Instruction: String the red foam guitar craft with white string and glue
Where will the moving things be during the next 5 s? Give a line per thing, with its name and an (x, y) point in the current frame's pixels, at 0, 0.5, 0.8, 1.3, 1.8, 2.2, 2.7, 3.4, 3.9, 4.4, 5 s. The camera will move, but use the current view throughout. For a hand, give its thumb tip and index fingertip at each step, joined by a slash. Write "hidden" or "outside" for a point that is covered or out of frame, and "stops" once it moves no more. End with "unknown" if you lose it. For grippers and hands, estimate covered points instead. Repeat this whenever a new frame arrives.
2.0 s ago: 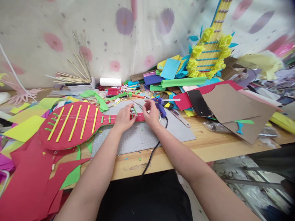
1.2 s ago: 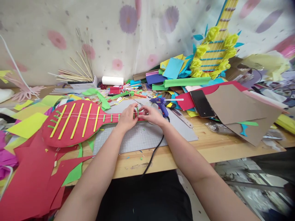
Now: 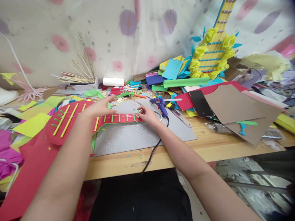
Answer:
red foam guitar: (76, 120) (77, 116) (78, 116) (78, 117) (77, 119) (82, 120) stops
white string: (134, 116) (127, 116) (127, 116) (134, 112) (130, 111) (135, 110) (132, 113) (132, 114) (131, 114) (132, 114) (135, 112)
left hand: (118, 112)/(118, 97) (107, 125)/(111, 107) (110, 123)/(114, 108) (111, 122)/(114, 106) (123, 117)/(123, 103) (135, 114)/(137, 106) (126, 123)/(127, 107) (126, 120)/(127, 108) (126, 119)/(127, 108) (126, 119)/(127, 108) (134, 117)/(135, 115)
right hand: (138, 114)/(137, 111) (138, 122)/(135, 112) (138, 119)/(136, 114) (140, 111)/(135, 104) (141, 110)/(135, 104) (136, 112)/(135, 111) (138, 115)/(135, 108) stops

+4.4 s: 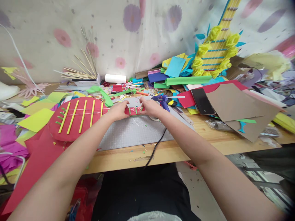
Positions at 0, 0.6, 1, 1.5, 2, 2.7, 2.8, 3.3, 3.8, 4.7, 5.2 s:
white string: (135, 110) (138, 109) (136, 109) (140, 109) (139, 110) (134, 109) (133, 109) (134, 109) (133, 109) (140, 108) (142, 108)
left hand: (129, 116)/(130, 105) (136, 114)/(137, 112) (136, 109)/(133, 110) (140, 113)/(141, 108) (137, 110)/(135, 112) (131, 113)/(130, 115) (131, 113)/(129, 115) (138, 106)/(137, 108) (139, 99)/(134, 103) (138, 108)/(138, 107) (141, 111)/(141, 111)

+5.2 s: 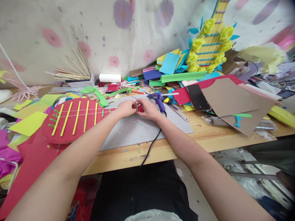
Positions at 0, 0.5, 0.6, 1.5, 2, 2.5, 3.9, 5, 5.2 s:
left hand: (136, 110)/(136, 110) (141, 107)/(140, 108) (141, 105)/(140, 108) (133, 105)/(134, 102) (135, 107)/(135, 108) (134, 107)/(133, 109) (132, 107)/(132, 102) (134, 103)/(133, 103) (135, 105)/(134, 101)
right hand: (138, 112)/(135, 102) (139, 108)/(138, 106) (139, 108)/(139, 107) (149, 95)/(148, 99) (150, 94)/(149, 97) (140, 106)/(142, 107) (137, 107)/(140, 111) (140, 101)/(141, 107) (142, 97)/(140, 102)

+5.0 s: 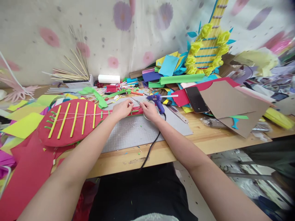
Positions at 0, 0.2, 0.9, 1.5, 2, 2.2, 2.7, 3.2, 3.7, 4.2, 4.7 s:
white-handled scissors: (146, 115) (146, 115) (146, 115) (146, 115) (146, 115) (145, 109) (149, 108) (152, 113) (148, 112) (147, 111) (150, 107)
white string: (136, 108) (137, 107) (137, 110) (139, 107) (136, 108) (132, 110) (128, 108) (131, 107) (135, 105) (134, 105) (126, 112)
left hand: (133, 105)/(132, 105) (134, 106)/(133, 103) (139, 112)/(135, 108) (138, 108)/(140, 105) (132, 107)/(134, 104) (131, 106)/(132, 104) (125, 102)/(128, 107) (132, 94)/(134, 103) (139, 93)/(139, 102) (138, 93)/(138, 102) (118, 88)/(117, 88)
right hand: (140, 103)/(140, 109) (142, 99)/(140, 104) (140, 104)/(140, 109) (142, 112)/(137, 100) (140, 110)/(139, 103) (148, 112)/(147, 107) (150, 112)/(152, 110) (150, 121)/(155, 115) (147, 118)/(153, 113) (144, 116)/(152, 114) (149, 113)/(153, 112)

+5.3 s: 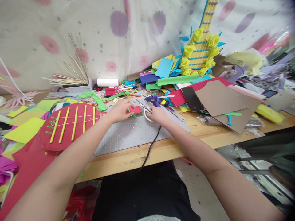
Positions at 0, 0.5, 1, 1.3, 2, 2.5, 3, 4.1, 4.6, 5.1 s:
white-handled scissors: (147, 109) (148, 107) (146, 108) (147, 108) (145, 111) (144, 112) (144, 113) (146, 116) stops
white string: (130, 112) (130, 114) (130, 114) (127, 109) (128, 110) (127, 110) (128, 110) (106, 116) stops
left hand: (133, 112)/(134, 110) (133, 115)/(130, 114) (131, 121)/(131, 122) (128, 109)/(128, 108) (130, 112)/(127, 100) (129, 113)/(126, 98) (130, 114)/(127, 99) (134, 109)/(137, 107) (135, 111)/(136, 108) (130, 118)/(126, 107)
right hand: (146, 112)/(150, 112) (147, 111)/(150, 111) (145, 112)/(148, 112) (146, 111)/(148, 111) (144, 118)/(149, 111) (143, 119)/(148, 112) (143, 118)/(148, 113) (135, 109)/(134, 103) (136, 112)/(135, 105) (134, 115)/(133, 106)

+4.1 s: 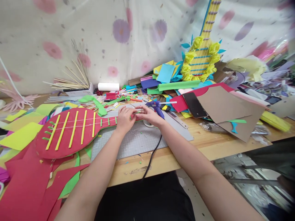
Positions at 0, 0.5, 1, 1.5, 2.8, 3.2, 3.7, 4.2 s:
white string: (106, 122) (106, 122) (106, 122) (106, 122) (137, 113) (135, 114) (130, 117) (130, 118)
left hand: (135, 115)/(138, 112) (136, 117)/(137, 114) (130, 123)/(127, 112) (126, 117)/(124, 107) (135, 114)/(137, 107) (136, 114)/(137, 109) (127, 124)/(129, 112) (124, 124)/(126, 112)

